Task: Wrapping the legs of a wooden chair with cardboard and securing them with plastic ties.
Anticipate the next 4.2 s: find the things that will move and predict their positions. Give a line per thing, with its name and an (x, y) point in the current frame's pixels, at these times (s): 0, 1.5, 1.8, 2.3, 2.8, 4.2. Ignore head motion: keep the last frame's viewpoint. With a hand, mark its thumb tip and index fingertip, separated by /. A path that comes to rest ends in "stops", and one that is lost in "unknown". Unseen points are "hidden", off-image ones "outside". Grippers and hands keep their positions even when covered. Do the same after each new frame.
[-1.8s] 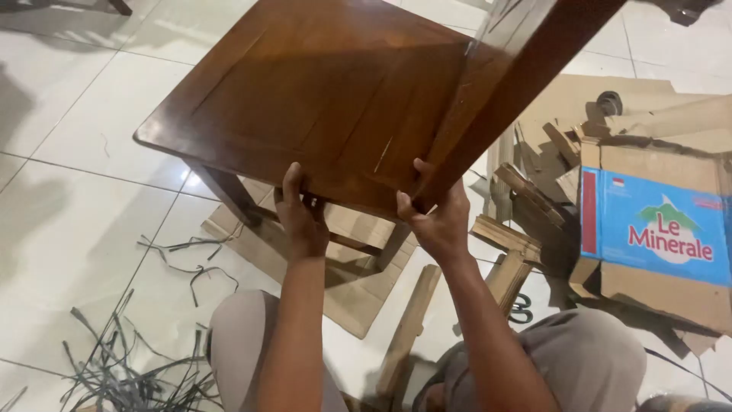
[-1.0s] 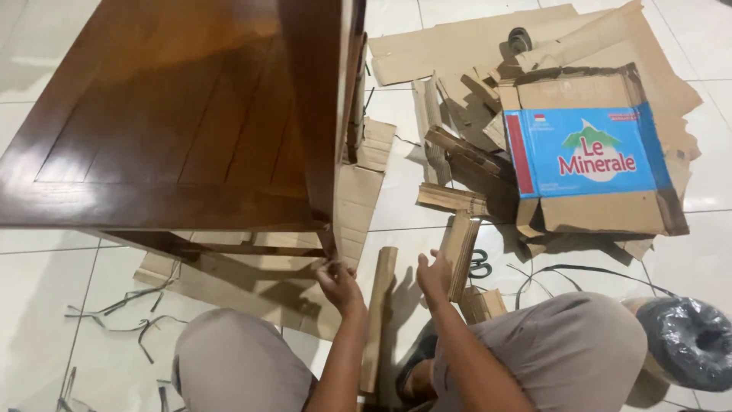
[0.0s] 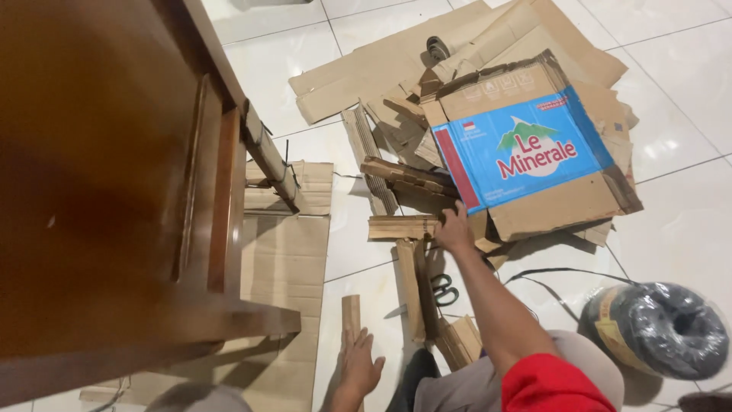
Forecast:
folded cardboard sleeve: (406, 177) (409, 268) (404, 306) (401, 305) (411, 316) (285, 341)
curled cardboard piece: (406, 177) (408, 269) (403, 307) (405, 314) (414, 316) (397, 297)
left hand: (381, 359)/(370, 336) (403, 327)/(381, 293) (411, 335)/(383, 316) (400, 343)/(389, 310) (392, 336)/(387, 318) (292, 394)/(288, 364)
right hand: (439, 224)/(445, 211) (431, 248)/(428, 251) (414, 291)/(420, 290) (426, 300)/(405, 308) (425, 298)/(431, 306) (279, 387)/(289, 328)

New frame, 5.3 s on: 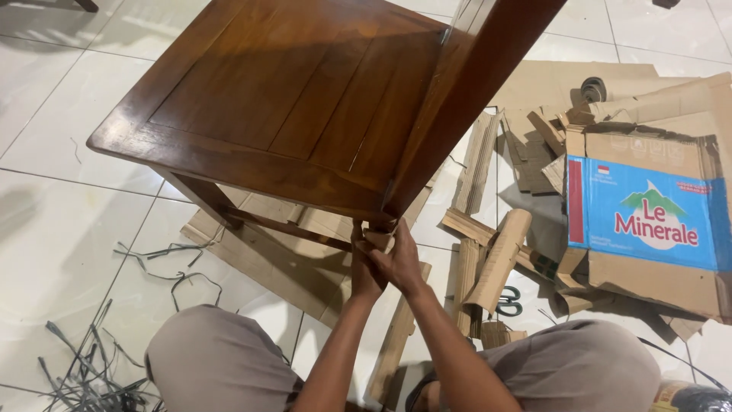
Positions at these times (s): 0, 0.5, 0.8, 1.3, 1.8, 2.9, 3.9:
left hand: (381, 237)/(360, 213) (380, 225)/(379, 214) (364, 222)/(380, 220) (397, 246)/(402, 236) (382, 249)/(371, 224) (301, 323)/(285, 310) (257, 306)/(246, 301)
right hand: (367, 250)/(380, 212) (363, 249)/(372, 224) (363, 239)/(382, 217) (371, 234)/(387, 220) (361, 252)/(402, 215) (345, 318)/(362, 310) (313, 302)/(320, 302)

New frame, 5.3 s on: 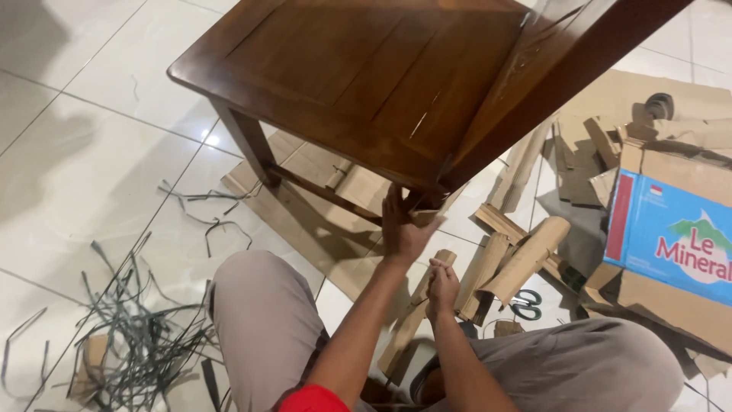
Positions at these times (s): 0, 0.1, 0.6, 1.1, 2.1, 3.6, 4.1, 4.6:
black plastic tie: (428, 257) (426, 251) (438, 231) (442, 229) (389, 205) (401, 223) (402, 232) (413, 233)
left hand: (449, 219)/(403, 183) (443, 216)/(407, 184) (444, 226)/(425, 199) (410, 199)/(420, 190) (410, 208)/(412, 198) (408, 219)/(407, 219) (411, 222)/(413, 225) (421, 229)/(421, 231)
right hand: (435, 267)/(432, 260) (441, 260)/(439, 250) (463, 188)/(463, 180) (446, 188)/(439, 195) (410, 223)/(411, 199) (405, 215)/(423, 199) (423, 231)/(436, 209) (421, 242)/(418, 240)

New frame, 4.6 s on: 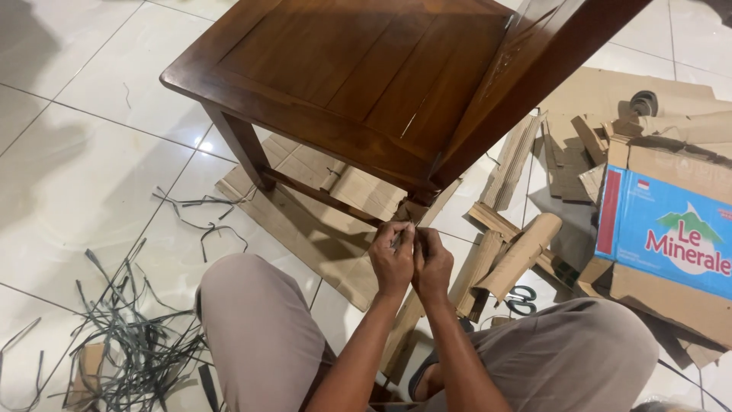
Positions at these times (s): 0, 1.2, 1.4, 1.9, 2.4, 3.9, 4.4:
left hand: (413, 226)/(413, 228) (405, 236)/(407, 232) (404, 240)/(408, 234) (404, 236)/(405, 234) (406, 226)/(404, 230) (410, 233)/(415, 218) (413, 232)/(418, 223)
right hand: (415, 239)/(412, 236) (409, 223)/(411, 224) (407, 222)/(406, 225) (418, 227)/(413, 228) (413, 238)/(412, 234) (420, 230)/(414, 234) (422, 228)/(414, 231)

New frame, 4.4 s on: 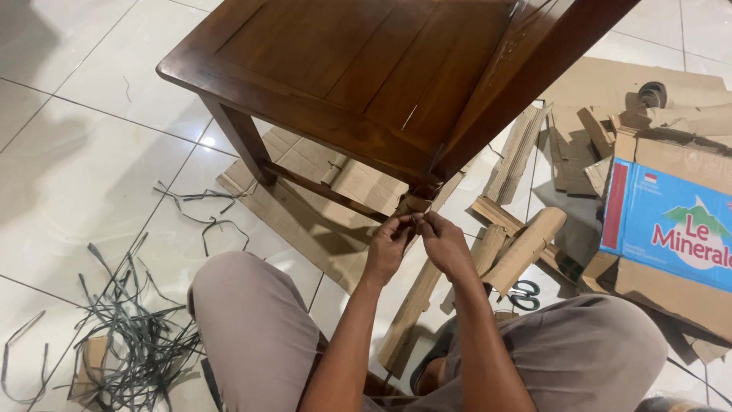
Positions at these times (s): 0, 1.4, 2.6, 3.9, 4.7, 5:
left hand: (415, 228)/(420, 220) (404, 227)/(414, 234) (404, 230)/(409, 234) (414, 227)/(419, 235) (406, 216)/(418, 207) (412, 211)/(420, 207)
right hand: (425, 225)/(417, 227) (434, 236)/(431, 227) (432, 220)/(427, 216) (425, 223)/(419, 209) stops

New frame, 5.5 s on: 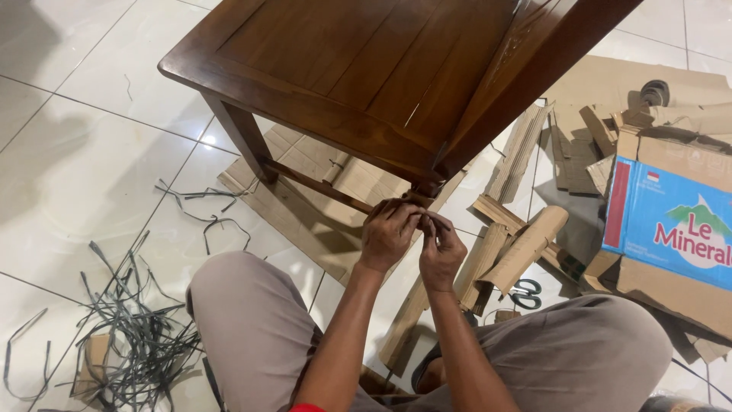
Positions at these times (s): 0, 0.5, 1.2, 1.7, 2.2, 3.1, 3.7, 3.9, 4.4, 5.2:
left hand: (422, 211)/(421, 210) (421, 212)/(421, 212) (419, 212)/(422, 212) (418, 217)/(418, 215) (418, 216)/(418, 215) (420, 213)/(418, 213) (413, 211)/(409, 210) (413, 211)/(408, 209) (418, 212)/(410, 210) (402, 212)/(399, 212)
right hand: (429, 221)/(427, 213) (431, 218)/(432, 214) (426, 218)/(425, 215) (426, 220)/(422, 215) (426, 219)/(423, 214) (427, 220)/(422, 215) (433, 217)/(428, 220) (440, 216)/(435, 220) (426, 224)/(428, 230) (419, 232)/(420, 242)

